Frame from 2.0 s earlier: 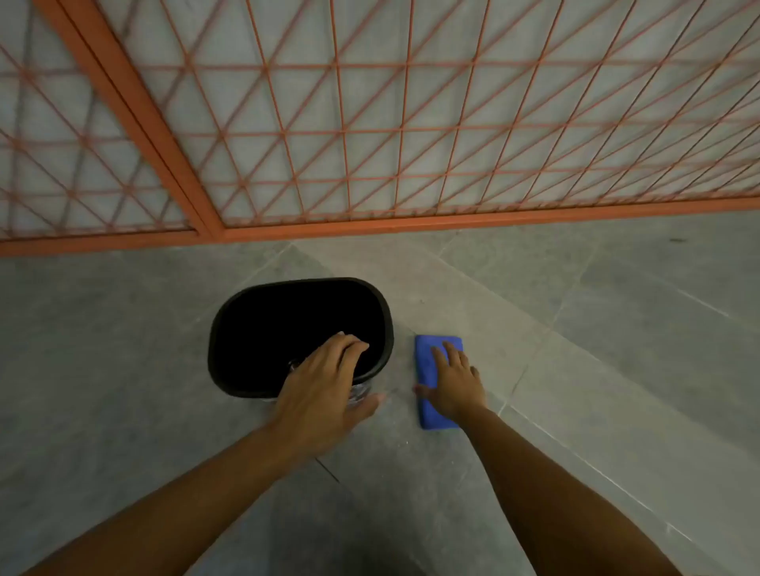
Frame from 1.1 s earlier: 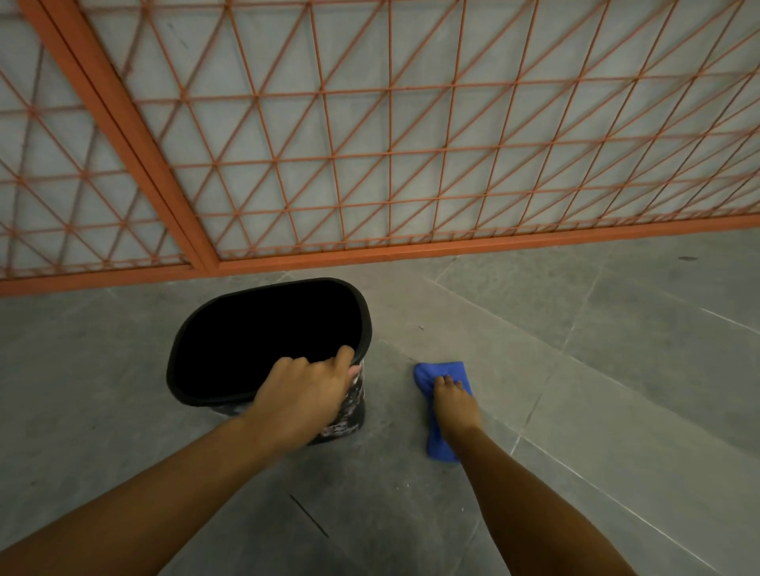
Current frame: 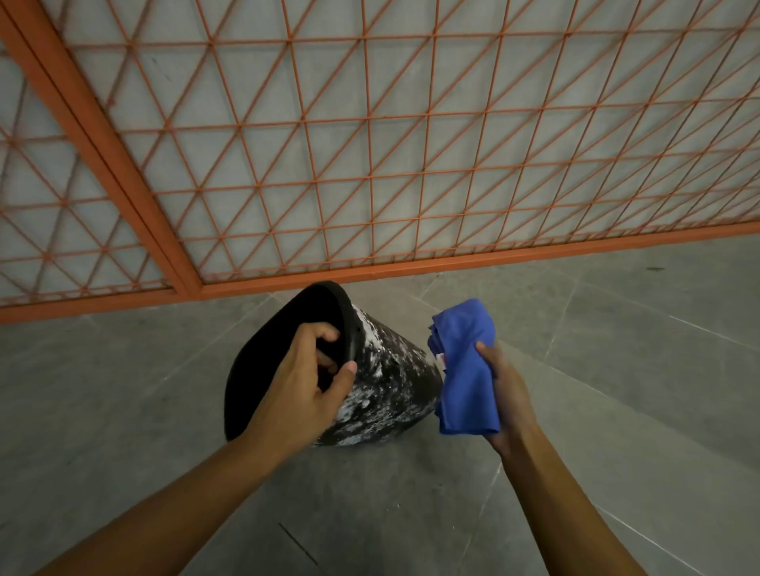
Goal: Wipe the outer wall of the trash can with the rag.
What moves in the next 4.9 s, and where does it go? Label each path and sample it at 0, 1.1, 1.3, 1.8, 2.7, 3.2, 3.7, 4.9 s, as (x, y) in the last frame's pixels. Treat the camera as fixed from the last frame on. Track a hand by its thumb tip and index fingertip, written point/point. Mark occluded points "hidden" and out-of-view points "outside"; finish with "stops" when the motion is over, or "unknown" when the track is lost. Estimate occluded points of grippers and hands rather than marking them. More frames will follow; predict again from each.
black plastic trash can: (330, 368) (339, 357) (339, 359) (339, 355) stops
blue rag: (464, 367) (381, 364) (374, 373) (393, 373) (369, 379) (405, 385) (399, 396) (391, 375)
left hand: (359, 356)/(342, 333) (362, 329)/(356, 275) (363, 332)/(358, 279) (366, 326)/(361, 273) (359, 327)/(356, 276) (361, 327)/(359, 273) (355, 330)/(356, 277) (350, 322)/(353, 271)
right hand: (469, 345)/(461, 332) (379, 358)/(392, 313) (374, 352)/(373, 315) (396, 353)/(394, 318) (379, 361)/(381, 322) (406, 359)/(402, 337) (395, 373)/(398, 339) (400, 353)/(405, 328)

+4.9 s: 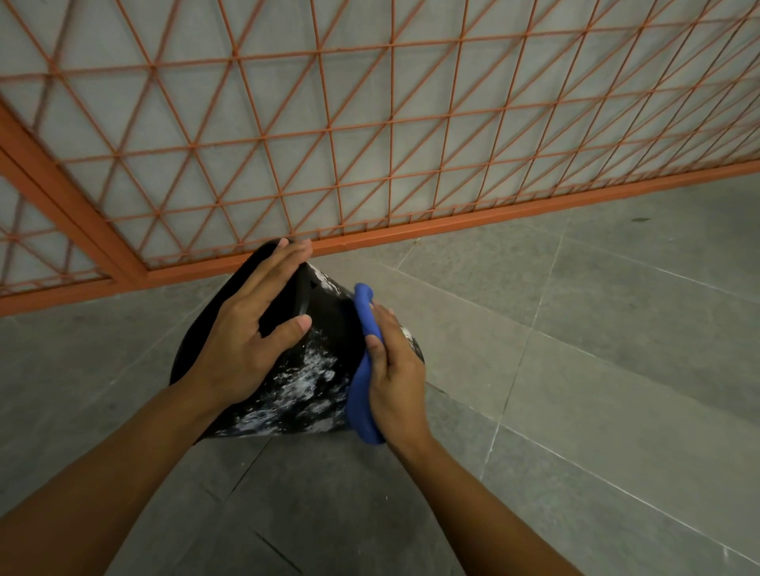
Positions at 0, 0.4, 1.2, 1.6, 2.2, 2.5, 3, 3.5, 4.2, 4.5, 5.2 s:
blue rag: (366, 366) (386, 379) (392, 400) (396, 397) (413, 399) (412, 394) (414, 414) (410, 400) (361, 390) (341, 402) (351, 374)
left hand: (307, 310)/(307, 245) (304, 313)/(305, 248) (309, 319)/(306, 254) (315, 320)/(311, 257) (313, 319)/(312, 260) (316, 320)/(315, 260) (304, 326)/(309, 262) (317, 332)/(324, 268) (310, 343)/(319, 278) (307, 339)/(314, 273) (316, 311)/(328, 262)
right hand: (375, 339)/(379, 309) (391, 351)/(391, 322) (396, 361)/(395, 333) (402, 354)/(397, 333) (422, 361)/(412, 349) (423, 350)/(411, 347) (420, 365)/(407, 371) (425, 351)/(413, 361) (374, 346)/(369, 316) (347, 353)/(342, 313) (354, 329)/(350, 296)

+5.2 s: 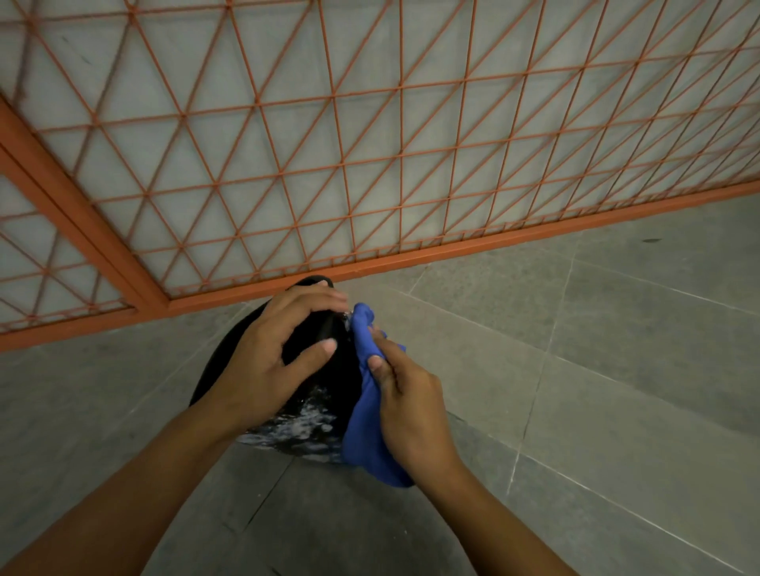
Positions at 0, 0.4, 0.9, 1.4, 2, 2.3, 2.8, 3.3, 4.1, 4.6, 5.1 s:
blue rag: (370, 401) (369, 386) (372, 404) (356, 393) (353, 413) (364, 408) (374, 388) (365, 379) (359, 403) (355, 420) (370, 405)
left hand: (337, 340)/(347, 292) (345, 331)/(337, 271) (337, 340)/(329, 275) (335, 344)/(327, 278) (332, 342)/(321, 274) (341, 348)/(332, 278) (345, 349)/(338, 279) (340, 352)/(332, 280) (326, 344)/(321, 278) (315, 342)/(311, 278) (321, 343)/(317, 278)
right hand: (373, 357)/(368, 324) (365, 337)/(356, 305) (365, 352)/(355, 319) (361, 338)/(348, 314) (356, 353)/(347, 320) (365, 356)/(355, 322) (373, 330)/(354, 322) (355, 317)/(335, 312) (360, 353)/(353, 318) (363, 362)/(352, 333) (372, 356)/(366, 326)

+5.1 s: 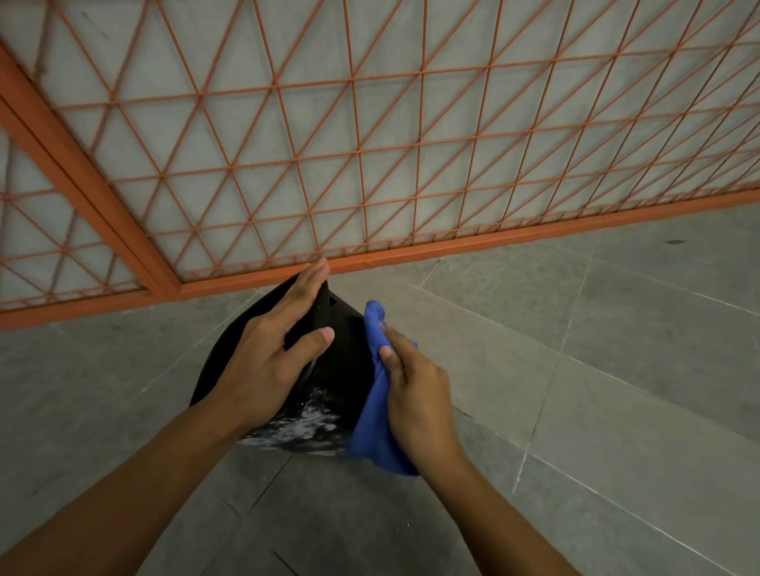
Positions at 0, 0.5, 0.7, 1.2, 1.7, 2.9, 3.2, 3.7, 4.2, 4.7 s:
blue rag: (378, 395) (365, 404) (362, 391) (346, 409) (389, 403) (412, 426) (421, 423) (402, 422) (394, 396) (409, 421)
left hand: (331, 330)/(329, 265) (327, 328)/(327, 264) (338, 333)/(338, 266) (323, 328)/(324, 264) (320, 331)/(321, 263) (329, 335)/(329, 267) (343, 338)/(341, 269) (321, 337)/(320, 271) stops
right hand: (382, 347)/(377, 316) (362, 368)/(358, 326) (367, 350)/(363, 308) (347, 361)/(346, 314) (396, 358)/(390, 332) (413, 374)/(403, 354) (427, 371)/(412, 368) (404, 370)/(392, 351) (398, 342)/(384, 328) (413, 374)/(407, 352)

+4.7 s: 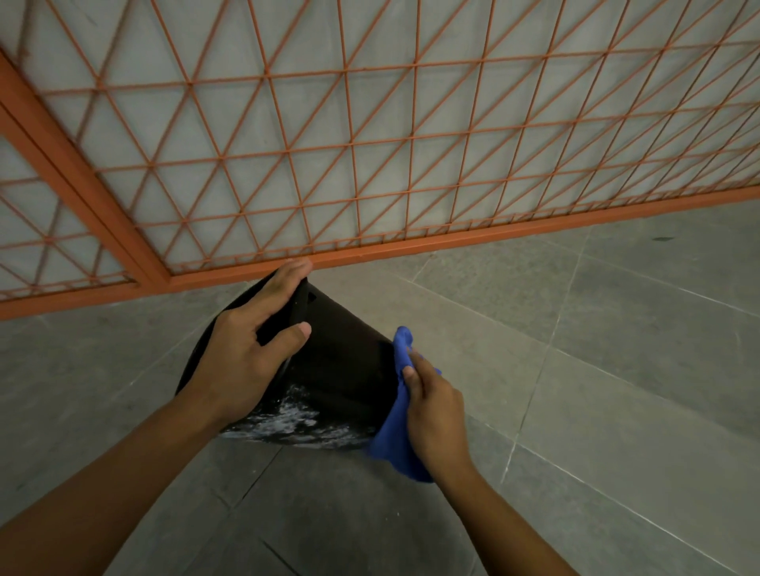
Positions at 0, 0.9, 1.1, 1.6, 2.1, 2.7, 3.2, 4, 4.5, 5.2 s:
black plastic trash can: (297, 366) (308, 368) (302, 365) (302, 368) (294, 370) (300, 375) (300, 374) (302, 379) stops
blue rag: (399, 411) (422, 417) (422, 411) (416, 402) (412, 413) (416, 413) (396, 416) (413, 429) (414, 420) (419, 421)
left hand: (306, 323)/(307, 260) (330, 324)/(336, 270) (334, 330)/(334, 279) (304, 323)/(311, 258) (290, 325)/(302, 261) (297, 335)/(311, 270) (300, 341)/(318, 276) (299, 345)/(313, 279) (298, 340)/(304, 279) (292, 347)/(301, 281)
right hand: (404, 365)/(397, 343) (434, 364)/(420, 356) (432, 361)/(418, 351) (423, 354)/(409, 349) (414, 372)/(408, 352) (424, 360)/(408, 363) (398, 371)/(390, 349) (426, 379)/(411, 376) (419, 371)/(409, 362) (425, 390)/(415, 361)

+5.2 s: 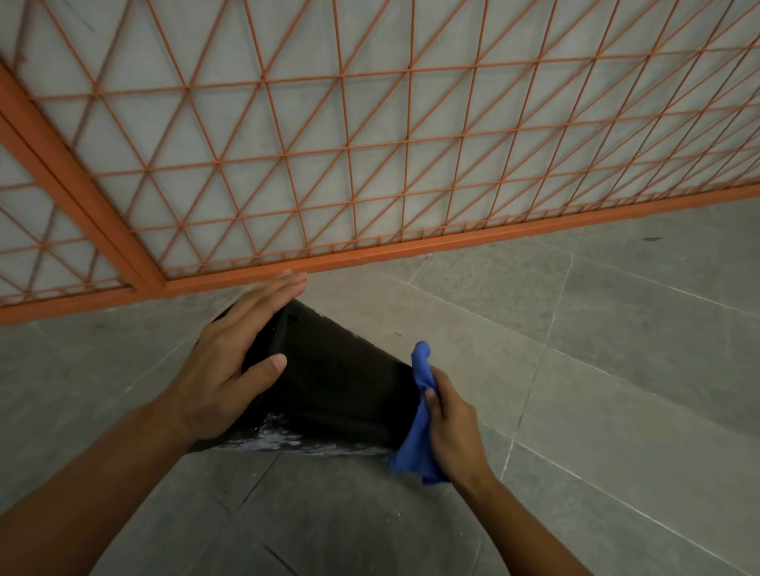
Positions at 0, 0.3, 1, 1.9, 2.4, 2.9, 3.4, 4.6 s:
black plastic trash can: (303, 381) (303, 379) (307, 380) (300, 374) (292, 375) (294, 403) (280, 382) (292, 408)
blue rag: (419, 420) (419, 419) (370, 407) (333, 380) (359, 393) (346, 435) (348, 429) (362, 459)
left hand: (295, 347)/(303, 283) (307, 350)/(318, 282) (295, 356)/(299, 289) (313, 347)/(316, 279) (322, 370)/(320, 282) (301, 388)/(306, 283) (310, 422)/(342, 314) (356, 448)/(328, 332)
right hand: (424, 390)/(415, 361) (428, 383)/(413, 365) (372, 381)/(373, 340) (340, 349)/(330, 310) (365, 345)/(346, 324) (358, 408)/(366, 360) (356, 411)/(366, 360) (365, 439)/(374, 394)

